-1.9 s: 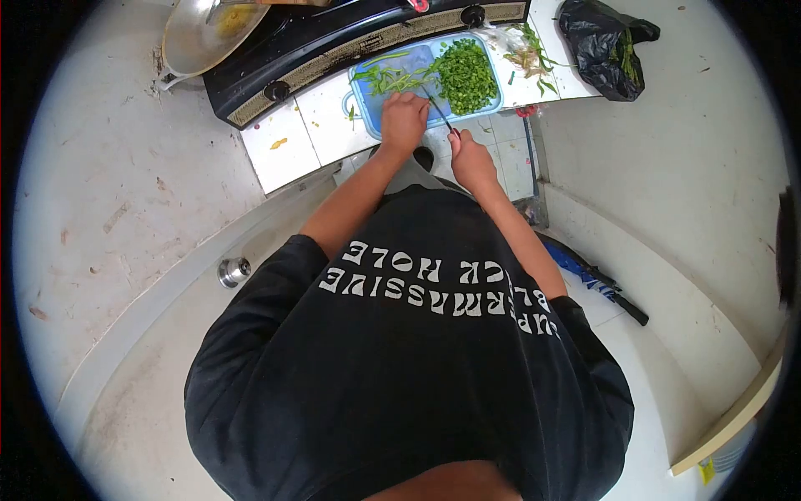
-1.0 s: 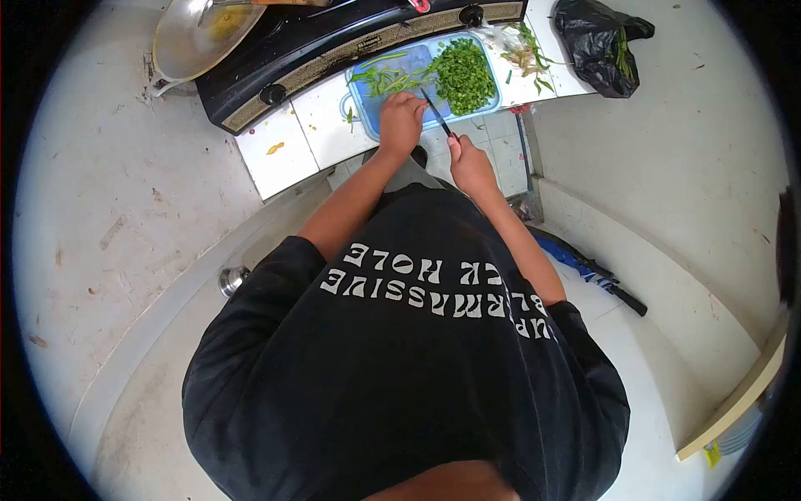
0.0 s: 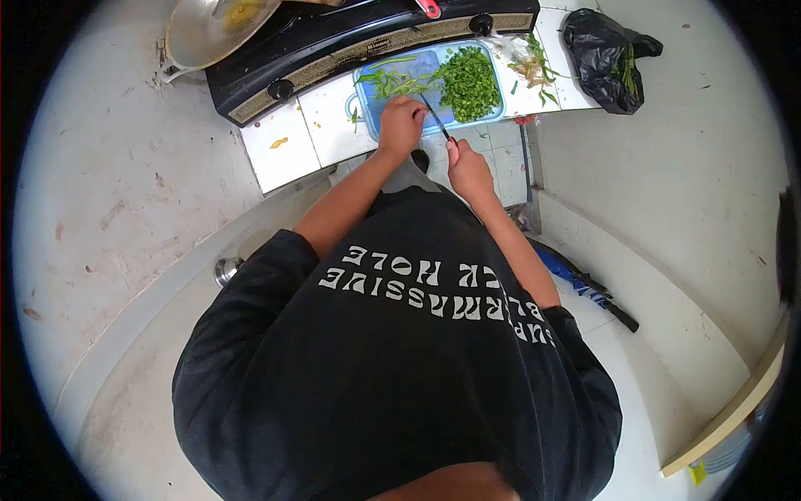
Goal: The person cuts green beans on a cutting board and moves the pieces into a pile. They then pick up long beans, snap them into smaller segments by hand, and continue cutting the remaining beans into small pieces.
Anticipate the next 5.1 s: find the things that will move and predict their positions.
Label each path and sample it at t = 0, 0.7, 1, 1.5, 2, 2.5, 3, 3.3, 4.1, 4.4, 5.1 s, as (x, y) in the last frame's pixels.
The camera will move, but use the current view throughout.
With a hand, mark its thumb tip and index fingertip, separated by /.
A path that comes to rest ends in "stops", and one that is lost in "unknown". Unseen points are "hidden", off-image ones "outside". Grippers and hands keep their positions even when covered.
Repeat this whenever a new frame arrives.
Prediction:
kitchen knife: (439, 124) (446, 122) (445, 122) (456, 124) (442, 124) (450, 125) (439, 126) (448, 127) (468, 121) (464, 119) (479, 107)
left hand: (423, 112)/(423, 109) (425, 109)/(424, 109) (428, 107)/(426, 106) (427, 107)/(424, 104) (423, 112)/(422, 108) (423, 113)/(419, 112) (418, 122)/(421, 110) (417, 140)/(419, 115) (415, 140)/(416, 117) (415, 98)/(408, 82) (415, 93)/(412, 87)
right hand: (449, 144)/(457, 153) (455, 140)/(461, 149) (455, 141)/(463, 151) (463, 141)/(466, 152) (452, 143)/(460, 152) (458, 146)/(466, 153) (450, 145)/(460, 153) (458, 147)/(465, 158) (472, 139)/(477, 149) (469, 134)/(476, 145) (483, 121)/(487, 127)

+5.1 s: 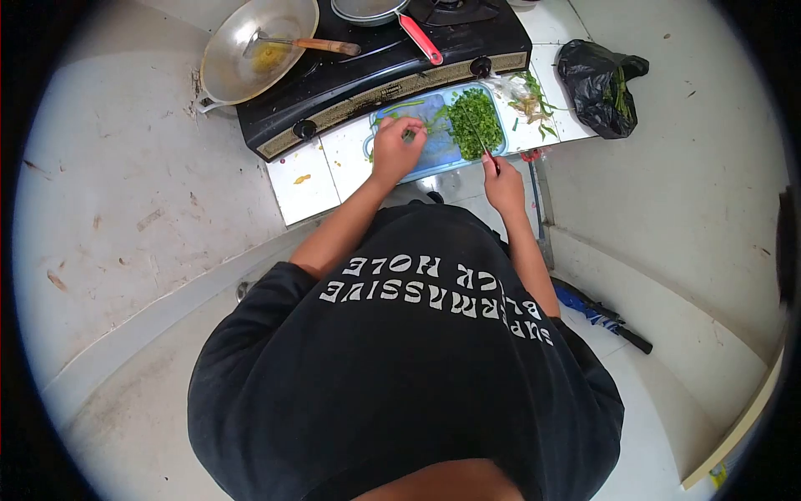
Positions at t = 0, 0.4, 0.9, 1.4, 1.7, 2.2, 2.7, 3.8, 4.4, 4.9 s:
left hand: (423, 133)/(421, 128) (410, 142)/(410, 130) (406, 148)/(404, 133) (410, 154)/(413, 124) (416, 138)/(441, 129) (431, 136)/(428, 136) (423, 142)/(423, 136) (428, 137)/(428, 132) (419, 150)/(421, 146) (421, 145)/(423, 139)
right hand: (486, 156)/(490, 163) (480, 168)/(484, 174) (485, 168)/(488, 175) (483, 167)/(487, 171) (486, 167)/(489, 172) (499, 165)/(500, 172) (492, 165)/(494, 171) (498, 171)/(499, 177) (493, 165)/(496, 170) (496, 163)/(499, 169)

